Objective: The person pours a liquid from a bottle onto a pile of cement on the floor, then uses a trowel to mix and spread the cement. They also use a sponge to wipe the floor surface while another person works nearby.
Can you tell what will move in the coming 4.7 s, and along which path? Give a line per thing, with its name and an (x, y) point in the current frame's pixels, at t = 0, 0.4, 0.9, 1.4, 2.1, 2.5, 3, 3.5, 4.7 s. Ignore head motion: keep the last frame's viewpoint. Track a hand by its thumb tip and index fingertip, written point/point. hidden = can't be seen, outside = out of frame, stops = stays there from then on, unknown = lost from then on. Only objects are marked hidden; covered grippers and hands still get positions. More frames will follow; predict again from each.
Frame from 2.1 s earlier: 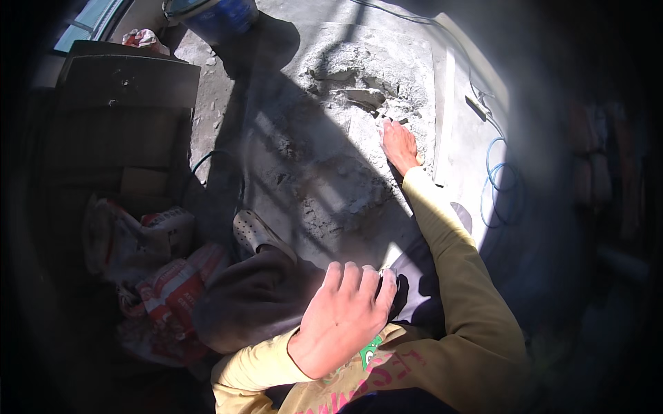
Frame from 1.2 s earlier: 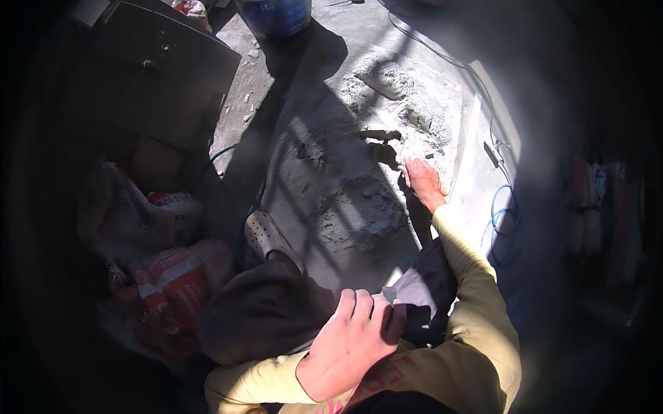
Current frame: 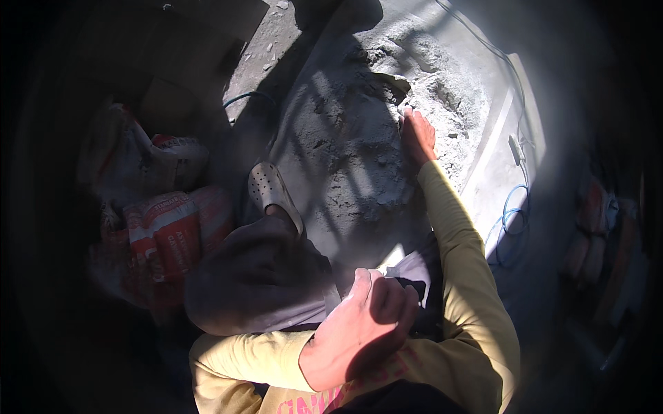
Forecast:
pointed trowel with orange handle: (401, 95) (376, 143) (371, 181) (403, 194) (420, 203) (413, 150) (419, 198) (412, 205) (430, 143)
left hand: (399, 337)/(400, 289) (401, 317)/(410, 290) (404, 326)/(413, 299) (401, 330)/(411, 305) (395, 335)/(406, 309) (405, 335)/(419, 310) (406, 332)/(421, 306) (410, 333)/(428, 306) (402, 317)/(425, 288)
right hand: (404, 119)/(409, 114) (381, 166)/(382, 152) (382, 211)/(378, 189) (425, 216)/(412, 204) (448, 219)/(434, 205) (438, 173)/(426, 156) (441, 219)/(432, 207) (420, 230)/(419, 216) (422, 154)/(424, 153)

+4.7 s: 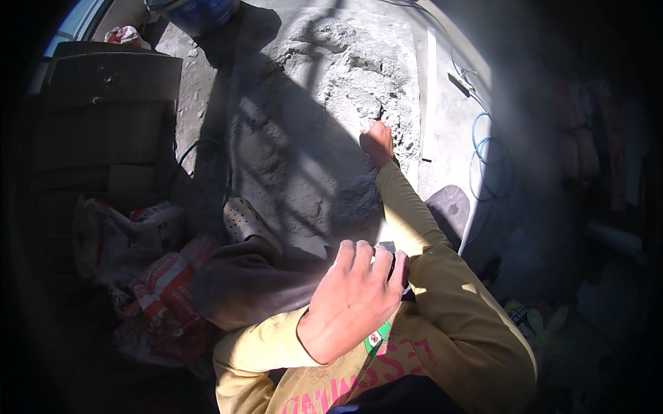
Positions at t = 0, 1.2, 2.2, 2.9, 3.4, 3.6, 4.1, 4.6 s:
pointed trowel with orange handle: (367, 116) (295, 105) (303, 124) (313, 177) (347, 186) (358, 189) (371, 180) (374, 163)
left hand: (382, 285)/(392, 250) (356, 306)/(361, 270) (367, 308)/(367, 258) (392, 335)/(387, 280) (383, 317)/(391, 280) (388, 318)/(398, 280) (399, 319)/(402, 276) (386, 307)/(397, 271)
right hand: (364, 129)/(366, 127) (282, 133)/(295, 114) (304, 155)/(303, 134) (334, 203)/(316, 185) (381, 199)/(357, 189) (393, 202)/(369, 192) (393, 209)/(384, 192) (397, 189)/(389, 178)

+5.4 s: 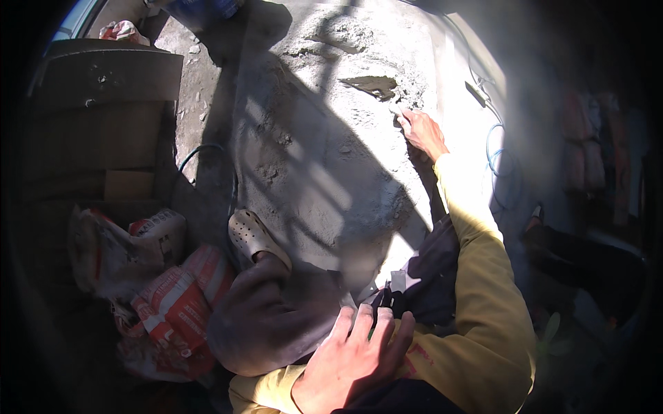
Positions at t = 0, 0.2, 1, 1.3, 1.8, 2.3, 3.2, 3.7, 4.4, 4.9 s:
pointed trowel with orange handle: (386, 95) (383, 78) (398, 103) (387, 77) (355, 67) (336, 74) (333, 101) (374, 137) (363, 119) (429, 123)
left hand: (399, 351)/(405, 309) (389, 347)/(402, 311) (381, 344)/(404, 314) (373, 344)/(395, 314) (362, 345)/(376, 313) (359, 336)/(383, 313) (366, 353)/(389, 321) (378, 363)/(395, 332) (397, 370)/(393, 324) (365, 359)/(377, 324)
right hand: (402, 120)/(401, 108) (399, 101)/(396, 93) (404, 118)/(403, 117) (395, 98)/(395, 95) (339, 87)/(345, 78) (315, 103)/(327, 93) (321, 127)/(324, 126) (384, 168)/(379, 145) (365, 162)/(374, 141) (447, 169)/(451, 160)

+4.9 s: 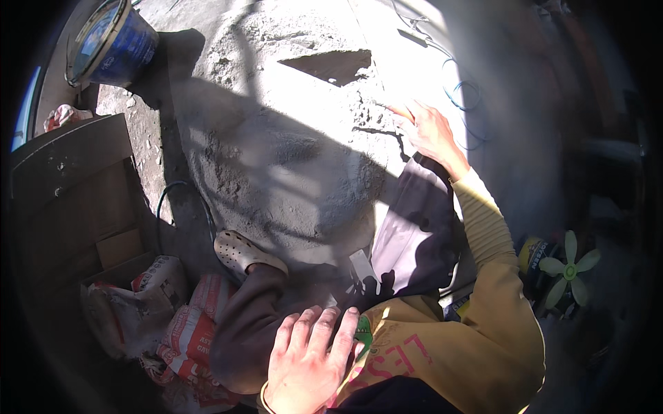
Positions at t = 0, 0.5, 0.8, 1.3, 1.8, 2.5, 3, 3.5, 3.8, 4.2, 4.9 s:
pointed trowel with orange handle: (350, 83) (285, 140) (165, 190) (171, 122) stops
left hand: (357, 346)/(353, 310) (370, 334)/(356, 296) (320, 352)/(313, 316) (228, 335)/(223, 303) (241, 295)/(239, 283) outside/(186, 411) (68, 94)/(70, 107) (123, 88)/(122, 92) (126, 94)/(126, 99) (108, 98)/(108, 102) (62, 91)/(66, 94)
right hand: (396, 121)/(397, 111) (314, 161)/(317, 167) (184, 205)/(189, 208) (167, 138)/(170, 142) (339, 227)/(344, 218) (246, 199)/(261, 196) (103, 45)/(108, 44) (129, 65)/(134, 68) (127, 65)/(132, 71) (118, 70)/(123, 71) (136, 243)/(157, 228)

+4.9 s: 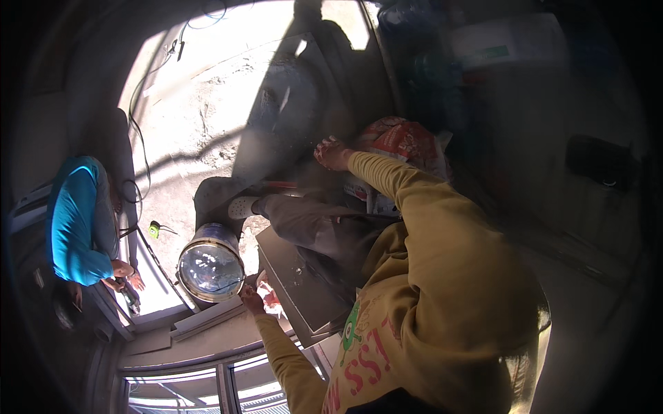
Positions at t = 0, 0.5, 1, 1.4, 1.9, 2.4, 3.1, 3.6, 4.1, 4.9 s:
white plastic jug with yellow label: hidden (440, 141) (440, 141) (440, 141) (433, 147) (446, 165) (423, 118) (350, 154) (321, 150) (310, 144)
yellow jug cap: hidden hidden hidden hidden (438, 160) (456, 158) (439, 115) (334, 120) (298, 134) (284, 141)
left hand: (250, 285)/(250, 284) (218, 295)/(224, 304) (226, 280)/(221, 277) (242, 303)/(236, 305) (225, 285)/(219, 280) (232, 260)/(222, 265) (436, 126)/(442, 106) (339, 117)/(333, 98) (313, 156)/(305, 132) (281, 139)/(274, 148)
right hand: (328, 164)/(320, 155) (433, 152)/(434, 153) (424, 202)/(424, 200) (439, 160)/(438, 153) (442, 149)/(441, 147) (450, 168)/(452, 170) (442, 141)/(441, 133) (345, 153)/(353, 154) (315, 156)/(316, 149) (314, 152)/(316, 142)

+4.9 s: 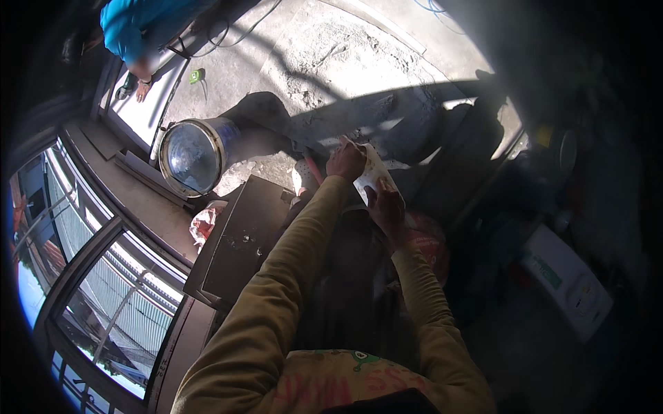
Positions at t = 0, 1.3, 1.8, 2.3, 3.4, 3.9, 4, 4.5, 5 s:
white plastic jug with yellow label: (373, 178) (377, 142) (380, 133) (404, 158) (397, 173) (387, 165) (383, 161) (369, 146) (362, 130)
yellow jug cap: (359, 151) (299, 199) (300, 194) (307, 206) (335, 242) (328, 244) stops
left hand: (360, 147)/(346, 145) (298, 185)/(294, 194) (300, 181)/(295, 192) (308, 192)/(303, 202) (337, 240)/(333, 243) (329, 242)/(328, 245) stops
right hand: (367, 188)/(378, 182) (366, 121)/(375, 118) (371, 107)/(381, 106) (404, 131)/(411, 131) (400, 145)/(406, 146) (382, 136)/(390, 135) (378, 134)/(385, 133) (357, 118)/(366, 120) (351, 100)/(361, 107)

